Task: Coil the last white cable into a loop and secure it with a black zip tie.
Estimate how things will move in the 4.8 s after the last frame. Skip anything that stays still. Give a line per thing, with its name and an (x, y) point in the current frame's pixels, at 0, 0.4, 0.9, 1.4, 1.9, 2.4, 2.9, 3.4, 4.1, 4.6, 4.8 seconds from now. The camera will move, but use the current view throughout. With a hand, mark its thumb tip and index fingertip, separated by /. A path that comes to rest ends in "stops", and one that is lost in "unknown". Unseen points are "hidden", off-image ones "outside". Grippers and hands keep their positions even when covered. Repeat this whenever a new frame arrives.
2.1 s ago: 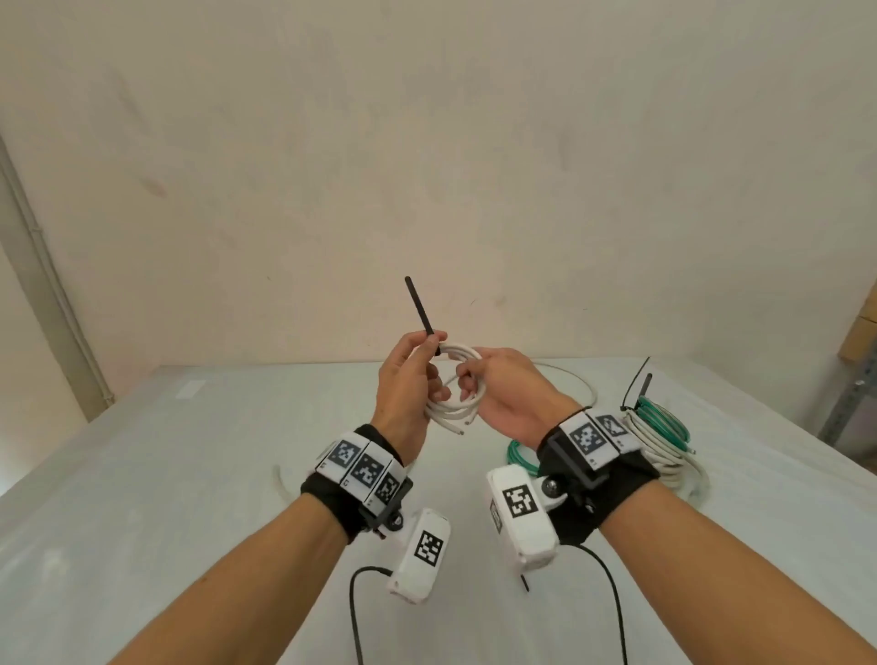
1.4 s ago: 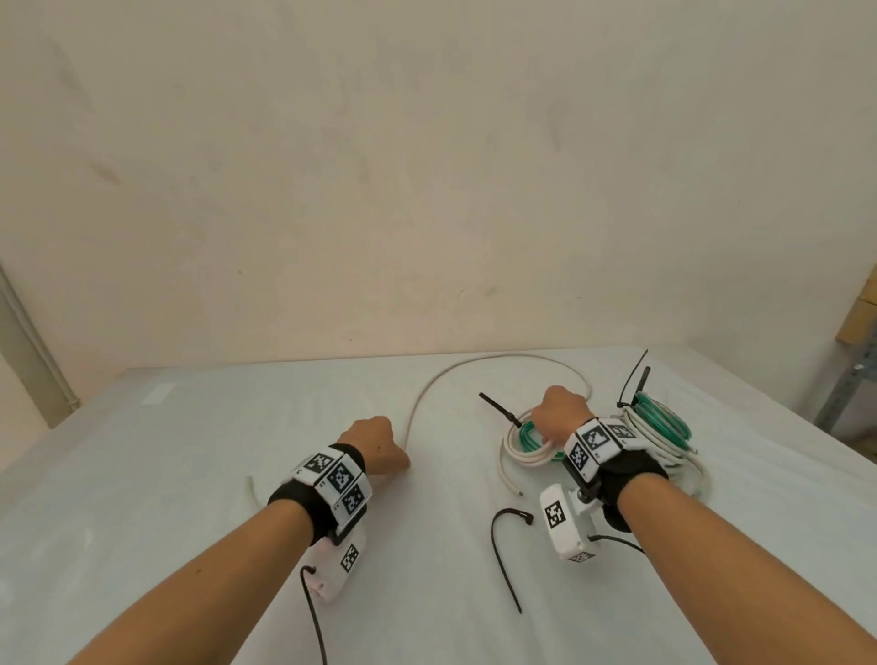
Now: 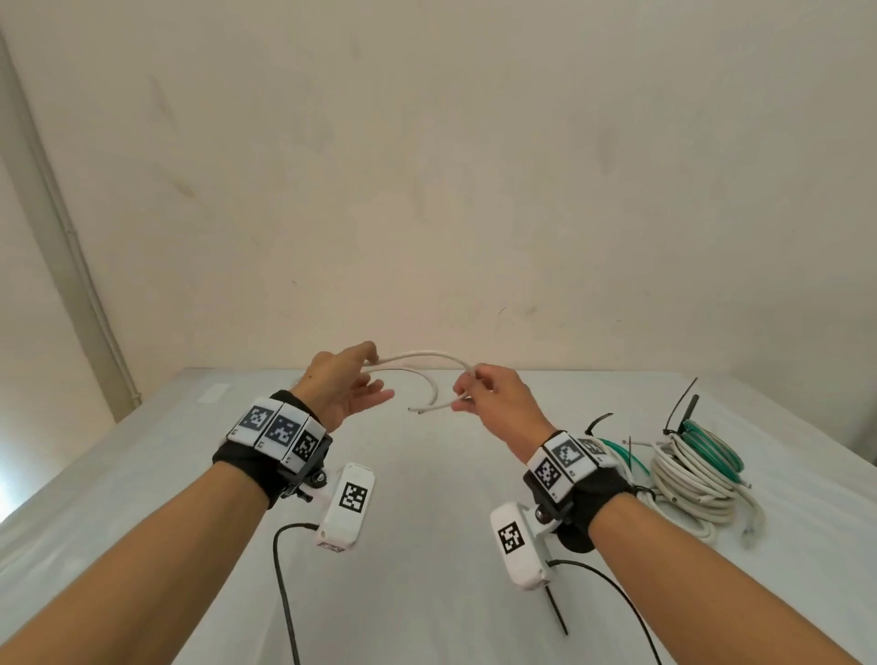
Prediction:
short white cable: (422, 365) (425, 369) (443, 352) (432, 352) (429, 383) (430, 402) (440, 399) (408, 314) (403, 365) (405, 383) (408, 383)
left hand: (379, 363)/(371, 369) (403, 377)/(412, 387) (405, 334)/(371, 391) (395, 311)/(408, 343) (416, 317)/(421, 354) (420, 345)/(423, 377) (436, 362)/(432, 378) (384, 287)/(385, 305) (378, 340)/(378, 348) (395, 360)/(392, 371) (402, 363)/(398, 372)
right hand: (463, 380)/(455, 395) (459, 363)/(445, 367) (458, 372)/(446, 366) (430, 385)/(419, 405) (449, 326)/(442, 365) (431, 339)/(437, 354) (444, 337)/(451, 350) (419, 352)/(388, 424) (435, 339)/(418, 337) (433, 348)/(413, 351) (433, 344)/(413, 349)

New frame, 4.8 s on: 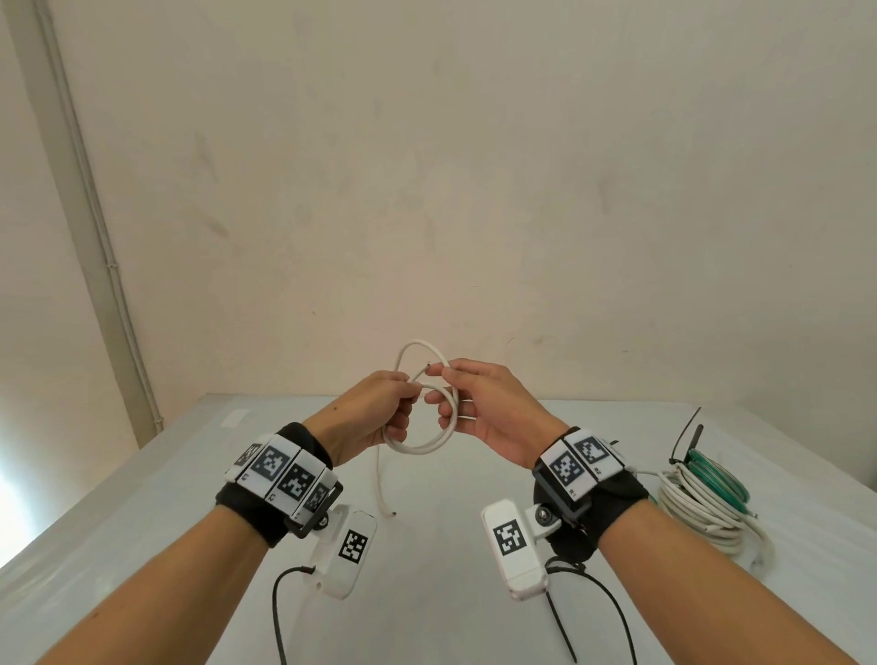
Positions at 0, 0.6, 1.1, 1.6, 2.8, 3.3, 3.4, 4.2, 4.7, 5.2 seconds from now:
short white cable: (422, 409) (432, 419) (438, 403) (435, 379) (394, 352) (415, 379) (422, 387) (427, 403) (432, 415) (448, 398)
left hand: (416, 390)/(413, 398) (442, 391)/(434, 418) (440, 377)/(425, 370) (423, 337)/(425, 366) (358, 320)/(371, 339) (401, 325)/(392, 366) (413, 333)/(402, 369) (432, 353)/(420, 379) (431, 344)/(433, 399) (442, 385)/(423, 332)
right hand: (446, 373)/(427, 377) (450, 370)/(427, 393) (457, 351)/(439, 376) (472, 335)/(440, 344) (430, 373)/(422, 398) (459, 380)/(452, 369) (462, 376)/(451, 372) (458, 336)/(429, 365) (456, 347)/(424, 389) (468, 349)/(458, 374)

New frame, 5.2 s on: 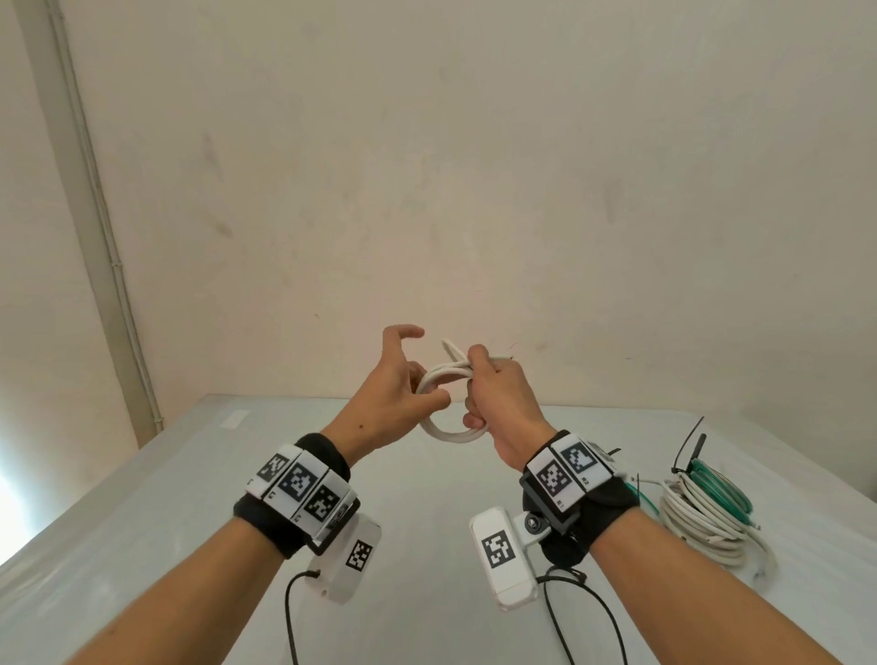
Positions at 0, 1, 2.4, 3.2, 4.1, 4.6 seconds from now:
short white cable: (451, 403) (437, 394) (445, 406) (453, 405) (439, 450) (425, 441)
black zip tie: (554, 618) (554, 618) (554, 618) (554, 618) (507, 513) (469, 427)
left hand: (446, 390)/(427, 337) (430, 343)/(422, 375) (443, 349)/(447, 381) (425, 361)/(443, 389) (425, 411)/(429, 430) (404, 402)/(412, 421)
right hand: (472, 354)/(462, 380) (468, 364)/(466, 373) (455, 354)/(446, 367) (474, 367)/(461, 385) (493, 468)/(509, 450) (469, 394)/(470, 370)

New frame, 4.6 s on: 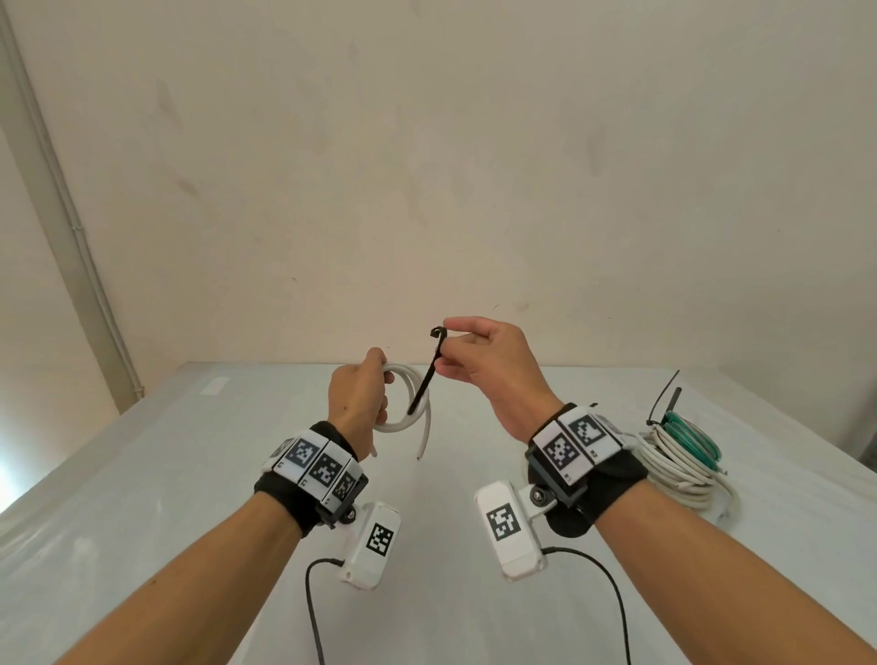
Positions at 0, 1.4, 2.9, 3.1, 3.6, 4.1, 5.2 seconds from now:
short white cable: (401, 399) (418, 404) (405, 417) (407, 417) (405, 412) (406, 405) (433, 421)
black zip tie: (428, 373) (417, 354) (416, 379) (416, 380) (408, 382) (406, 370) (436, 351)
left hand: (380, 361)/(388, 380) (416, 350)/(432, 360) (406, 368)/(421, 359) (407, 371)/(426, 361) (413, 368)/(428, 365) (408, 348)/(428, 358) (437, 374)/(443, 381)
right hand: (443, 350)/(445, 327) (439, 337)/(437, 340) (428, 359)/(428, 359) (427, 358)/(429, 359) (429, 364)/(427, 366) (429, 347)/(430, 354) (444, 339)/(436, 350)

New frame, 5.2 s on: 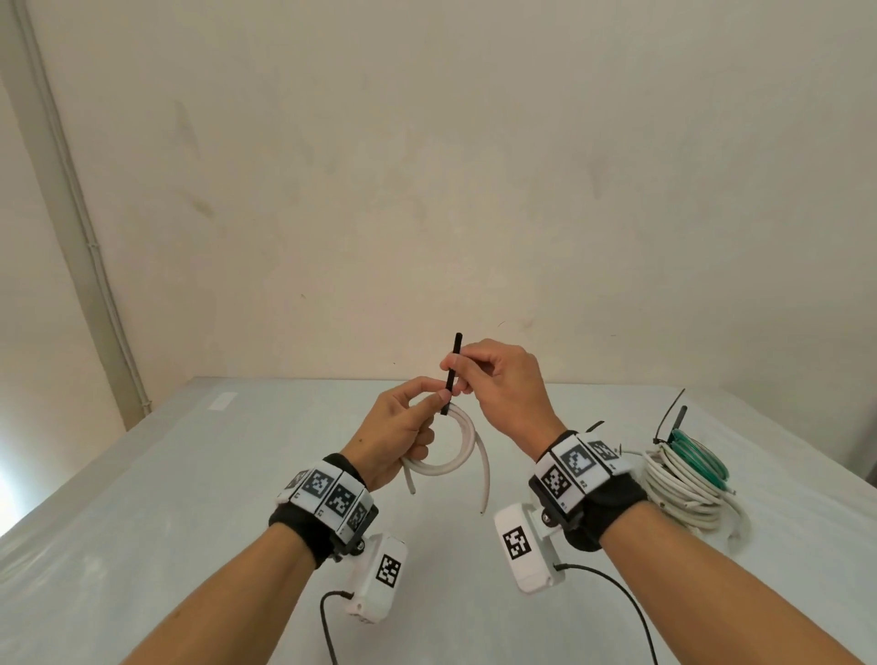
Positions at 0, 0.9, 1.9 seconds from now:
short white cable: (443, 439) (467, 418) (487, 460)
black zip tie: (452, 372) (452, 366) (494, 417)
left hand: (447, 392)/(452, 399) (456, 409)/(466, 400) (460, 460)/(471, 461)
right hand: (454, 357)/(447, 368) (488, 427)/(477, 412) (490, 444)/(513, 438)

